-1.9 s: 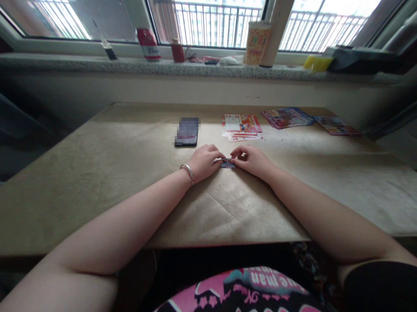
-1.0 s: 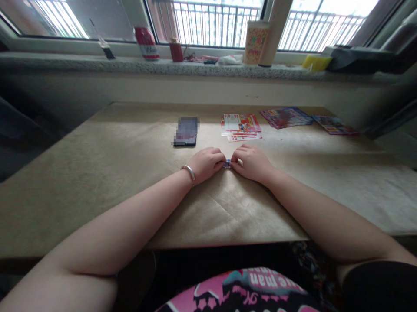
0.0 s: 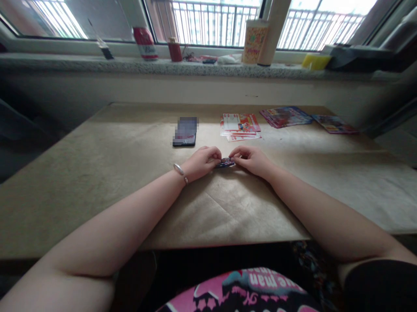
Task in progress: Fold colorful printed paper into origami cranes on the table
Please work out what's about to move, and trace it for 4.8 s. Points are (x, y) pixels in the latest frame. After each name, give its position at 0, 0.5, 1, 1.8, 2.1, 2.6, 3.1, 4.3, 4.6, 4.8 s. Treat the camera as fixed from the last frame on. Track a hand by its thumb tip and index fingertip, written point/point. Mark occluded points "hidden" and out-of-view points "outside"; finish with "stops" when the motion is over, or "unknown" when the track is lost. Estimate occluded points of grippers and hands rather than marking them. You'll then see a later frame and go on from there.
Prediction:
colorful printed paper origami crane: (226, 163) (227, 163) (225, 164) (226, 163) (228, 163) (226, 164) (226, 162) (224, 152) (224, 154) (224, 157)
left hand: (218, 160)/(219, 161) (222, 161)/(224, 161) (222, 162)/(224, 162) (222, 163)/(225, 164) (219, 165)/(226, 168) (219, 165)/(225, 169) (222, 166)/(220, 162) (224, 160)/(225, 159) (223, 156)/(223, 160) (223, 155)/(221, 160)

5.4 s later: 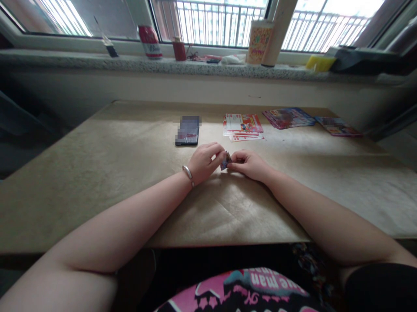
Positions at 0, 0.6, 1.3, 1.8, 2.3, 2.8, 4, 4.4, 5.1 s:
colorful printed paper origami crane: (225, 160) (226, 158) (228, 153) (229, 152) (226, 158) (226, 162) (224, 169) stops
left hand: (225, 153)/(222, 160) (229, 157)/(226, 156) (230, 164)/(226, 166) (229, 161)/(229, 162) (228, 159)/(225, 158) (228, 158)/(226, 159) (230, 165)/(227, 167) stops
right hand: (226, 167)/(232, 168) (226, 165)/(234, 167) (229, 162)/(234, 163) (229, 161)/(236, 163) (227, 165)/(233, 166) (228, 168)/(232, 169) (230, 161)/(232, 159) (230, 162)/(233, 161) (235, 162)/(235, 162)

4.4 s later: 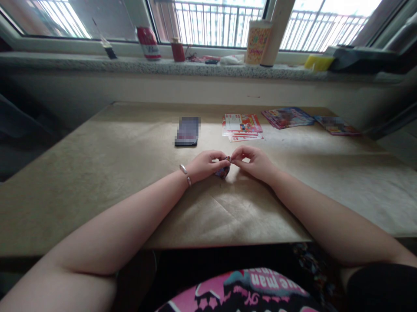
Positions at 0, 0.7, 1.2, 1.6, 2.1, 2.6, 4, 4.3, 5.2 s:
colorful printed paper origami crane: (223, 168) (224, 167) (226, 165) (226, 164) (226, 162) (224, 161) (222, 156) (222, 155) (224, 158)
left hand: (230, 164)/(226, 167) (232, 165)/(228, 167) (232, 165)/(227, 168) (233, 166)/(229, 168) (231, 166)/(228, 169) (232, 164)/(227, 165) (230, 157)/(226, 159) (229, 157)/(225, 159) (234, 155)/(227, 155)
right hand: (229, 162)/(232, 161) (234, 163)/(234, 162) (237, 165)/(236, 165) (239, 165)/(238, 165) (236, 163)/(235, 163) (235, 161)/(234, 164) (231, 161)/(232, 161) (229, 157)/(230, 160) (231, 156)/(232, 156)

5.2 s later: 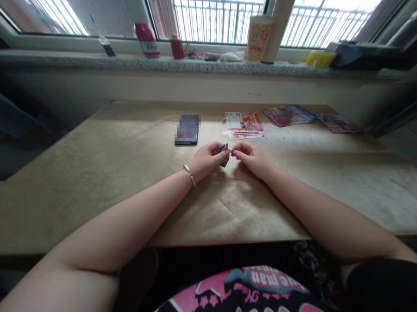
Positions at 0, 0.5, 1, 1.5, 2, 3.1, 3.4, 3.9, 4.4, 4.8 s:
colorful printed paper origami crane: (225, 156) (231, 155) (231, 154) (232, 153) (233, 153) (230, 153) (230, 153) (230, 149) stops
left hand: (235, 153)/(228, 153) (235, 160)/(232, 152) (232, 161)/(229, 156) (231, 157)/(227, 155) (229, 157)/(227, 155) (225, 154)/(223, 151) (224, 154)/(222, 153) (228, 154)/(230, 152) stops

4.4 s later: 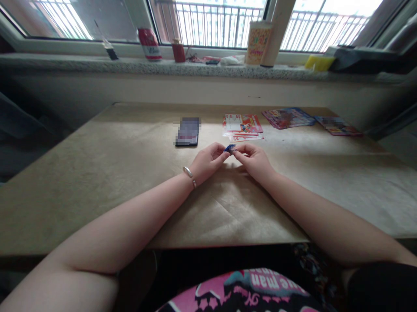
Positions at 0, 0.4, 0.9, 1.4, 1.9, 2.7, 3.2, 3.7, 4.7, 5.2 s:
left hand: (230, 154)/(227, 154) (228, 154)/(226, 156) (226, 153)/(222, 150) (229, 152)/(220, 154) (228, 153)/(220, 154) (225, 149)/(217, 152) (230, 146)/(224, 147) (232, 149)/(228, 150) (230, 144)/(225, 147) (229, 144)/(224, 148)
right hand: (232, 153)/(234, 155) (233, 151)/(236, 154) (233, 150)/(237, 153) (234, 151)/(237, 150) (228, 155)/(229, 148) (223, 156)/(225, 148) (229, 146)/(232, 148) (230, 148)/(233, 150) (234, 146)/(236, 149) (234, 144)/(235, 146)

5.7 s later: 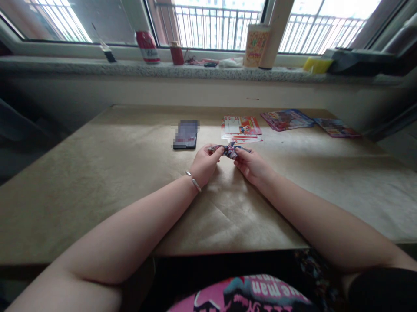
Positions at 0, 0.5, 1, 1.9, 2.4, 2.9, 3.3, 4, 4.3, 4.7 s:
colorful printed paper origami crane: (231, 151) (232, 151) (232, 151) (228, 148) (229, 148) (228, 146) (227, 147) (228, 146) (229, 145) (231, 142)
left hand: (228, 147)/(222, 151) (228, 147)/(224, 151) (228, 144)/(224, 155) (222, 141)/(222, 149) (224, 139)/(223, 151) (221, 138)/(223, 150) (222, 139)/(221, 150) (223, 140)/(222, 151) (219, 137)/(220, 148) (218, 141)/(220, 147)
right hand: (233, 148)/(234, 150) (233, 148)/(236, 151) (233, 148)/(237, 149) (235, 141)/(235, 147) (235, 140)/(235, 148) (235, 139)/(233, 149) (232, 143)/(232, 146) (235, 140)/(232, 145) (238, 138)/(233, 146) (242, 137)/(241, 148)

